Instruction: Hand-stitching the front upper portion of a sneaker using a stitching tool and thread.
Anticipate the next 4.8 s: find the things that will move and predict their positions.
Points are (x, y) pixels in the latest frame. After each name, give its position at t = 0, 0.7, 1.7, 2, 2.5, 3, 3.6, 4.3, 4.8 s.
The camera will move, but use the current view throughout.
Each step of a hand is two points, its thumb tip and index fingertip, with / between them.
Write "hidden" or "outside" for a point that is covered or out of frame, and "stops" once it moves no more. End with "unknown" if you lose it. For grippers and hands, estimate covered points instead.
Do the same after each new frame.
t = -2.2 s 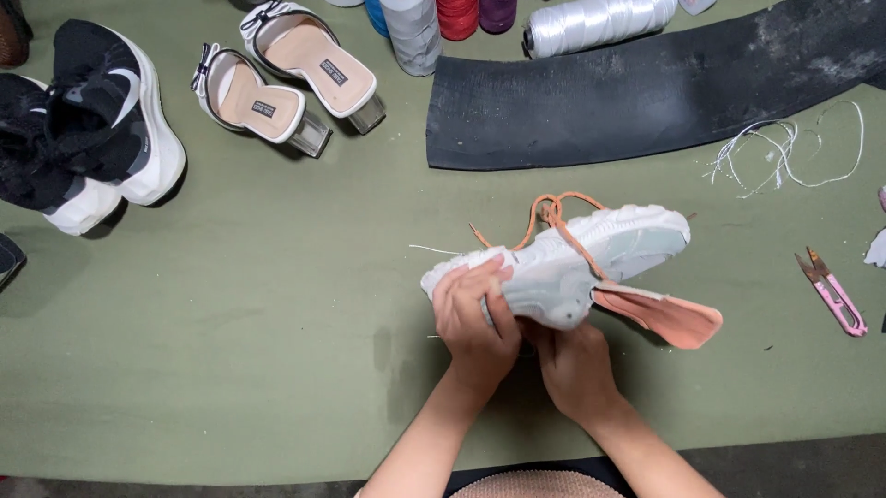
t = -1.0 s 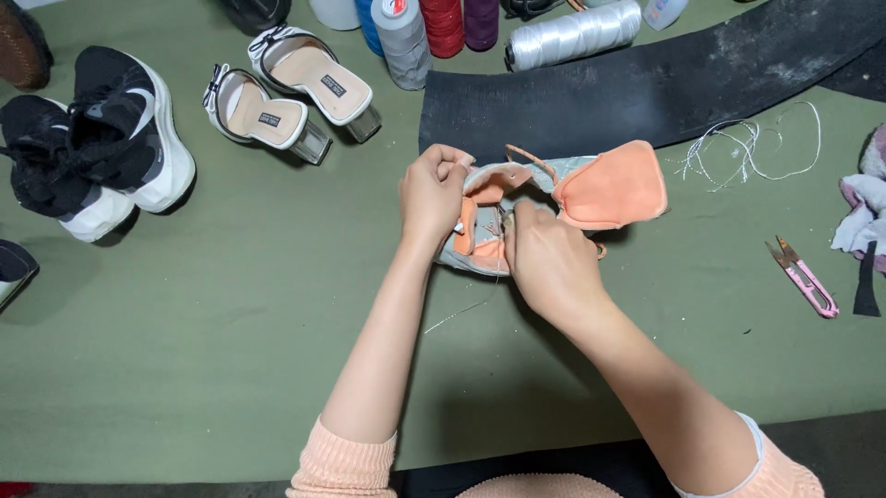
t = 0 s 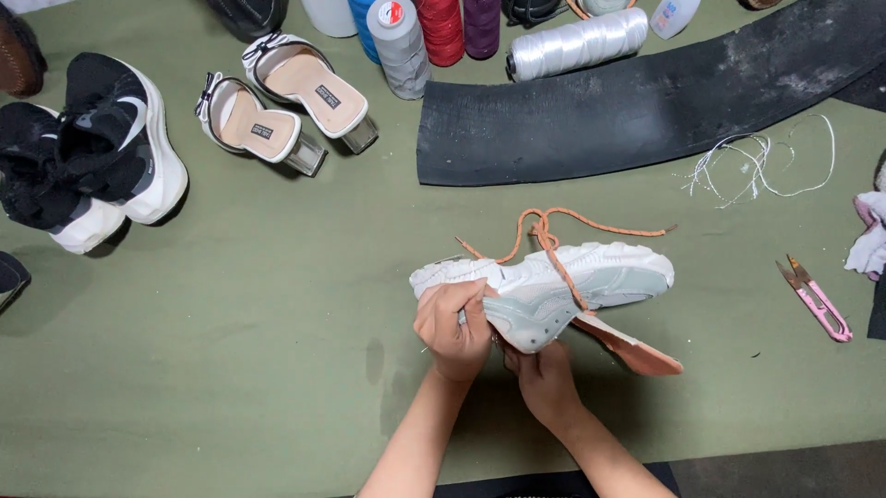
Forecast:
grey and peach sneaker: (543, 290) (543, 294) (544, 287) (534, 222) (535, 229) (534, 234) (538, 239) stops
left hand: (469, 291)/(480, 287) (469, 292)/(477, 285) (478, 279)/(480, 274) (471, 217)/(476, 217) (474, 226)/(478, 221) (474, 226)/(478, 221) (472, 225)/(477, 222) (474, 224)/(477, 220) (458, 247)/(461, 245)
right hand: (520, 341)/(528, 365) (518, 345)/(538, 369) (519, 336)/(519, 344) (511, 267)/(516, 285) (518, 273)/(511, 277) (514, 273)/(518, 289) (517, 281)/(522, 304) (527, 265)/(510, 267) (531, 257)/(519, 252)

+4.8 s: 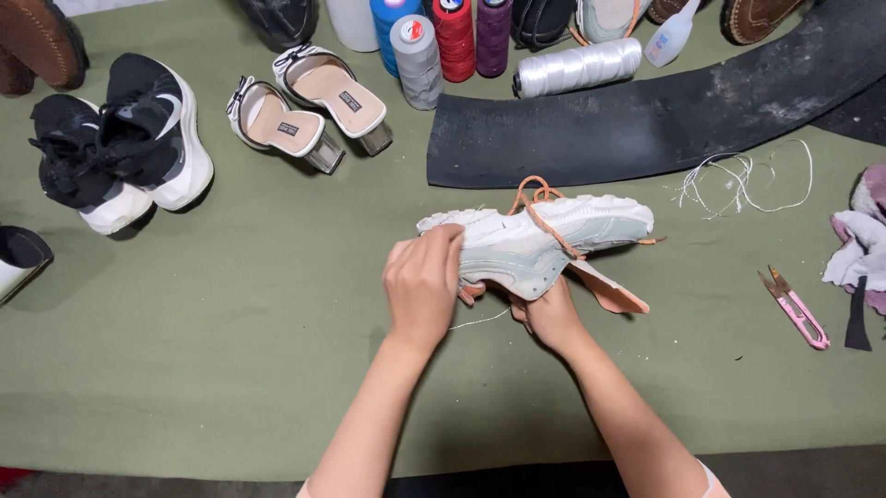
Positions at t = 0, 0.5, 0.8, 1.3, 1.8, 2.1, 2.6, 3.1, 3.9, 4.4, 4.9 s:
grey and peach sneaker: (534, 243) (535, 242) (536, 241) (538, 251) (539, 247) (539, 246) (540, 244) (544, 209) (535, 173) stops
left hand: (459, 242)/(461, 241) (465, 335)/(447, 283) (505, 278)/(497, 225) (483, 240)/(498, 238) (478, 234)/(495, 234) (477, 229)/(494, 233) (477, 225)/(493, 230) (469, 201)/(492, 201) (477, 161)/(476, 147) stops
right hand: (527, 264)/(515, 258) (531, 262)/(526, 262) (532, 262)/(530, 266) (533, 271)/(536, 281) (511, 275)/(519, 294) (511, 283)/(520, 306) (513, 281)/(518, 320) (516, 245)/(519, 258) (508, 189)/(511, 196) (513, 204)/(513, 201) (515, 206)/(520, 204)

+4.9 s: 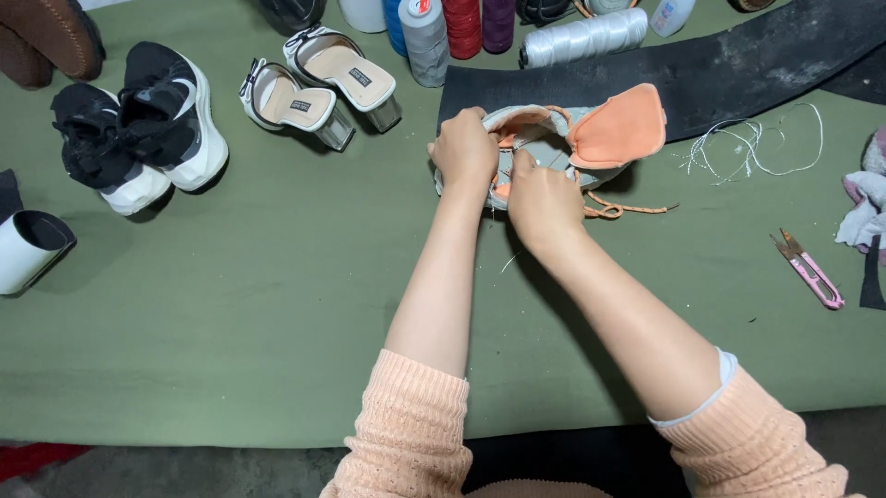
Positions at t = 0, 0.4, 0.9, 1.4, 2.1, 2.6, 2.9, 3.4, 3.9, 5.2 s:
grey and peach sneaker: (545, 149) (546, 152) (545, 160) (544, 174) (548, 189) stops
left hand: (490, 137)/(484, 120) (492, 139)/(490, 123) (496, 147)/(491, 136) (498, 149)/(491, 137) (491, 187)/(477, 169) (463, 170)/(460, 164) (460, 154)/(454, 142) (506, 182)/(489, 158) (496, 176)/(487, 162) (503, 178)/(493, 164)
right hand: (525, 175)/(530, 175) (527, 186)/(533, 181) (529, 191)/(538, 190) (536, 184)/(539, 193) (529, 208)/(538, 213) (530, 210)/(539, 215) (531, 211)/(539, 214) (531, 210)/(537, 212) (531, 210)/(533, 210) (527, 221)/(536, 219)

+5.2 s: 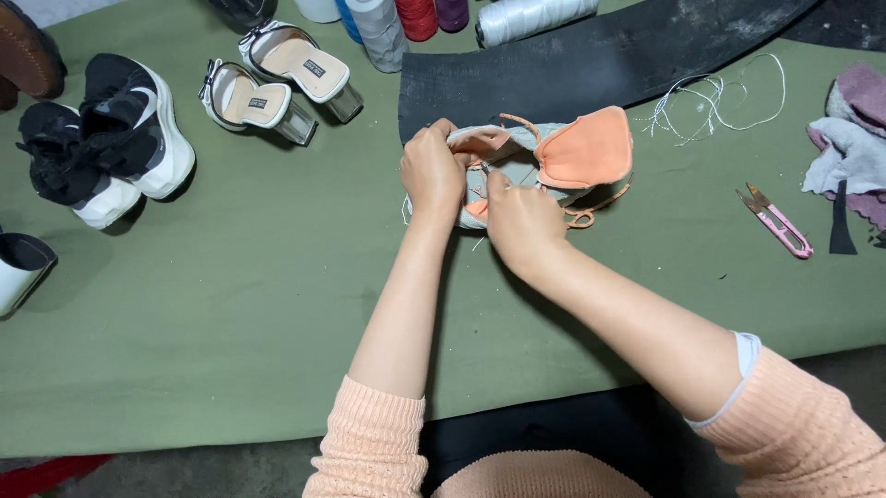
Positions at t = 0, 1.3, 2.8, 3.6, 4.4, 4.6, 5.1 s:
grey and peach sneaker: (518, 169) (518, 165) (500, 187) stops
wooden-handled stitching awl: hidden (621, 238) (591, 237) (614, 256) stops
left hand: (470, 160)/(458, 147) (450, 172)/(451, 162) (455, 189)/(441, 189) (450, 185)/(450, 183) stops
right hand: (498, 202)/(508, 198) (613, 240)/(611, 219) (579, 233)/(585, 209) (470, 189)/(474, 187) (472, 188)/(476, 182) (477, 185)/(480, 182) (477, 182)/(479, 178)

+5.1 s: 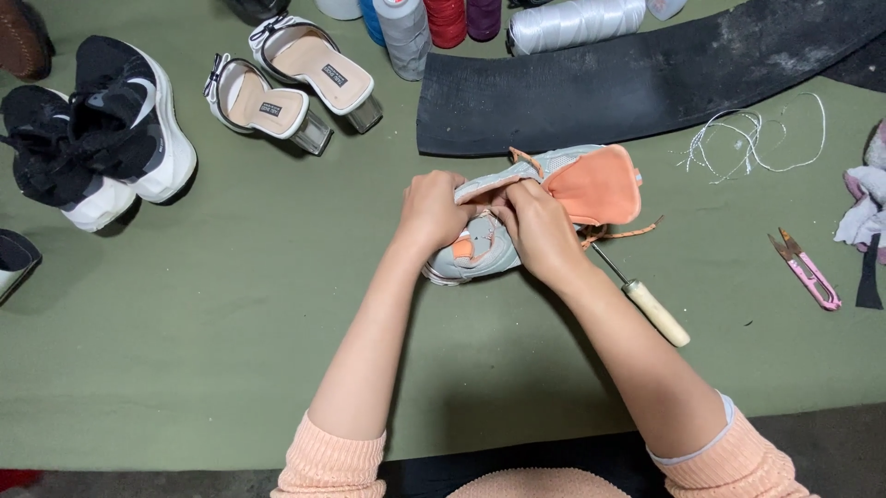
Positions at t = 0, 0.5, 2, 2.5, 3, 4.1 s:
wooden-handled stitching awl: (642, 297) (647, 302) (540, 259) (533, 259) (532, 261) (528, 271)
right hand: (500, 208)/(502, 203) (650, 325)/(668, 304) (547, 272)/(545, 254) (542, 272)/(535, 256) (540, 275)/(535, 260) (533, 281)/(529, 259)

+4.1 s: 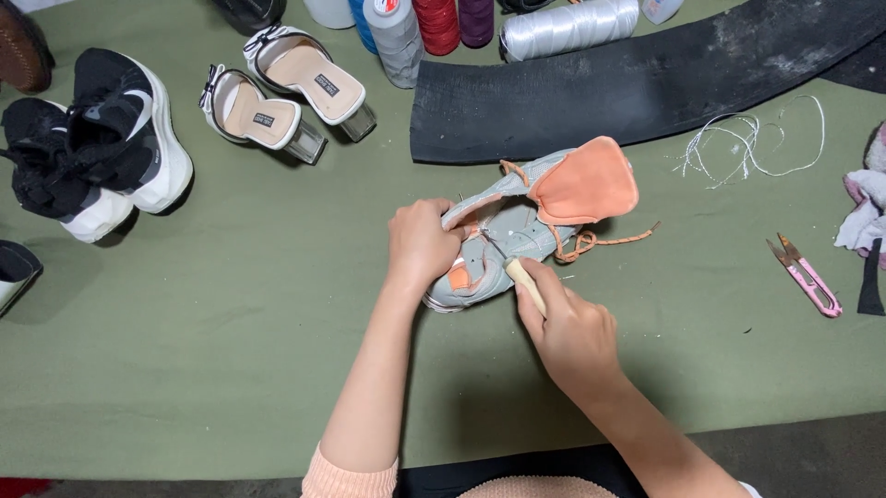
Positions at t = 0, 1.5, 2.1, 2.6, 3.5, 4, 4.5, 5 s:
wooden-handled stitching awl: (522, 277) (543, 250) (543, 240) (542, 238) (511, 256) (508, 250) stops
left hand: (465, 234)/(462, 226) (467, 233)/(463, 228) (465, 234)/(464, 225) (467, 224)/(468, 212) (475, 233)/(483, 213) stops
right hand: (527, 287)/(523, 265) (554, 263)/(545, 247) (536, 245)/(529, 228) (531, 236)/(525, 227) (537, 279)/(515, 258) (527, 273)/(513, 256) stops

